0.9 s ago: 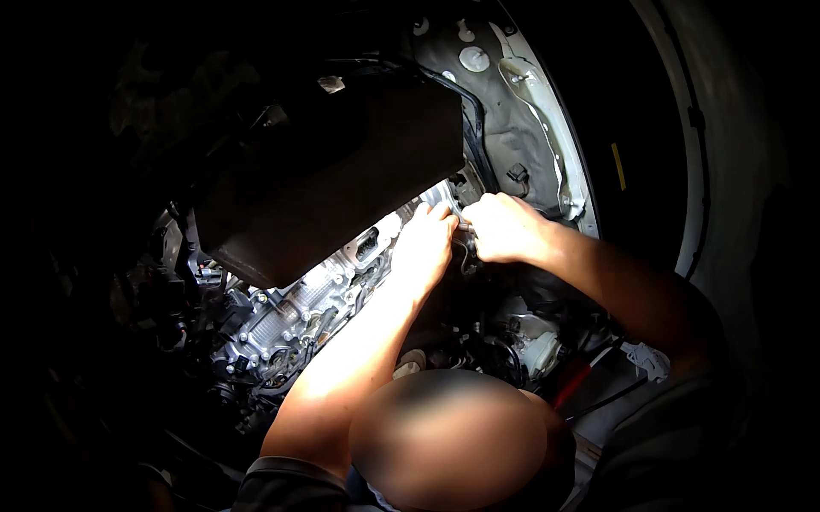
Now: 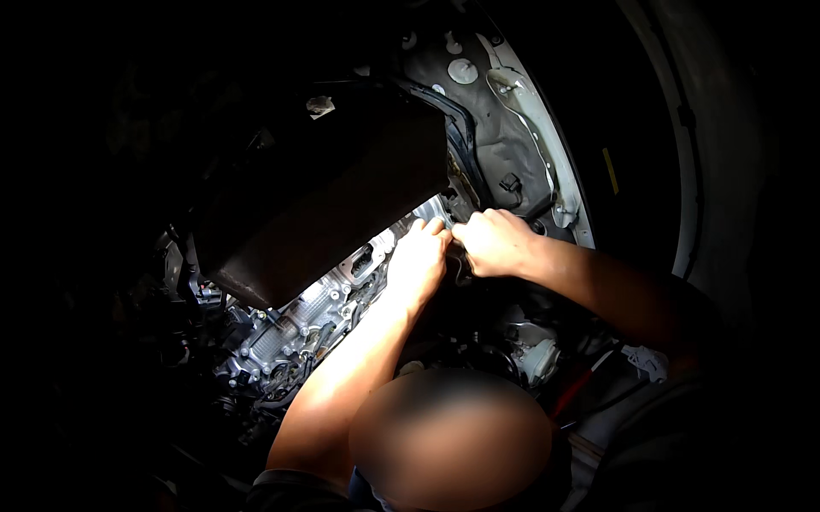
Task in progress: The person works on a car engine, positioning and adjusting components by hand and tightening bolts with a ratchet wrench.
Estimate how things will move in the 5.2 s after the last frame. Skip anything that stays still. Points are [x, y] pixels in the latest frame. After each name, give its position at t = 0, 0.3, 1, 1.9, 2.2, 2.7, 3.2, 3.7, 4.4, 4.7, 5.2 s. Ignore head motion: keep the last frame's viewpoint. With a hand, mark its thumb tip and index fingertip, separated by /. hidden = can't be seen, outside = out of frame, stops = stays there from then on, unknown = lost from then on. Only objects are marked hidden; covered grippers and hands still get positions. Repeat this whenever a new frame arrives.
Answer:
long ratchet wrench with black grip: [496, 273] [499, 286] [493, 182] [492, 181] [499, 279] [501, 280] [500, 283] [503, 249] [505, 205] [500, 229] [485, 231]
left hand: [441, 247]/[446, 238] [447, 246]/[448, 241] [444, 243]/[446, 236] [452, 237]/[452, 233] [444, 244]/[446, 238] [449, 242]/[450, 241] [447, 240]/[448, 237] [442, 241]/[444, 237] [446, 244]/[452, 234] [440, 322]/[444, 286] [399, 318]/[390, 286]
right hand: [468, 247]/[473, 245] [461, 249]/[469, 253] [474, 243]/[470, 235] [473, 240]/[475, 234] [456, 242]/[462, 252] [464, 243]/[464, 251] [451, 244]/[464, 249] [456, 253]/[464, 248] [476, 248]/[476, 237] [460, 246]/[460, 236] [441, 249]/[441, 240]

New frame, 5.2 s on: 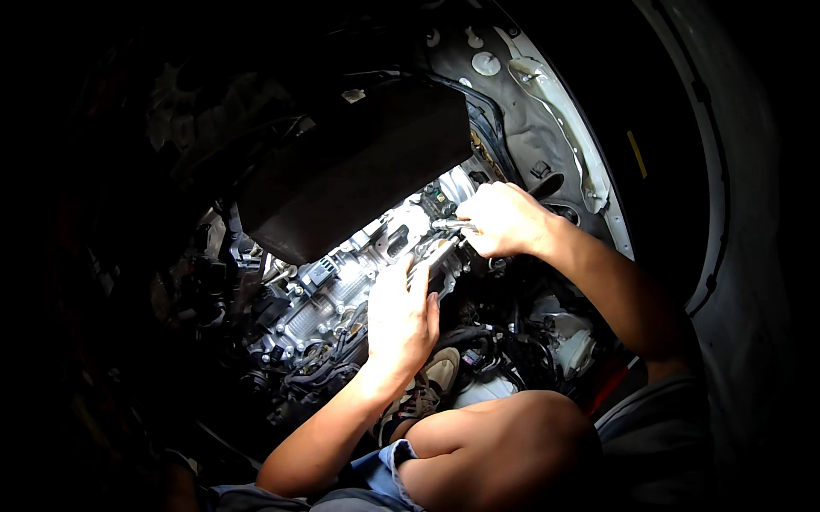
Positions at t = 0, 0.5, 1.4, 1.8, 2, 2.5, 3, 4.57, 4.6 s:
long ratchet wrench with black grip: [512, 212] [470, 283] [512, 184] [510, 271] [497, 250] [511, 212] [505, 168] [516, 213] [513, 185]
left hand: [431, 297]/[422, 266] [483, 339]/[483, 326] [509, 213]/[501, 192] [475, 249]/[471, 210] [442, 230]/[448, 223] [443, 231]/[450, 225] [462, 234]/[463, 233] [447, 233]/[456, 222] [450, 234]/[458, 223]
right hand: [471, 231]/[471, 222] [442, 189]/[440, 206] [514, 224]/[529, 206] [490, 254]/[495, 238] [468, 234]/[477, 224] [475, 232]/[475, 212] [476, 228]/[459, 212] [476, 237]/[474, 232] [483, 233]/[478, 224]

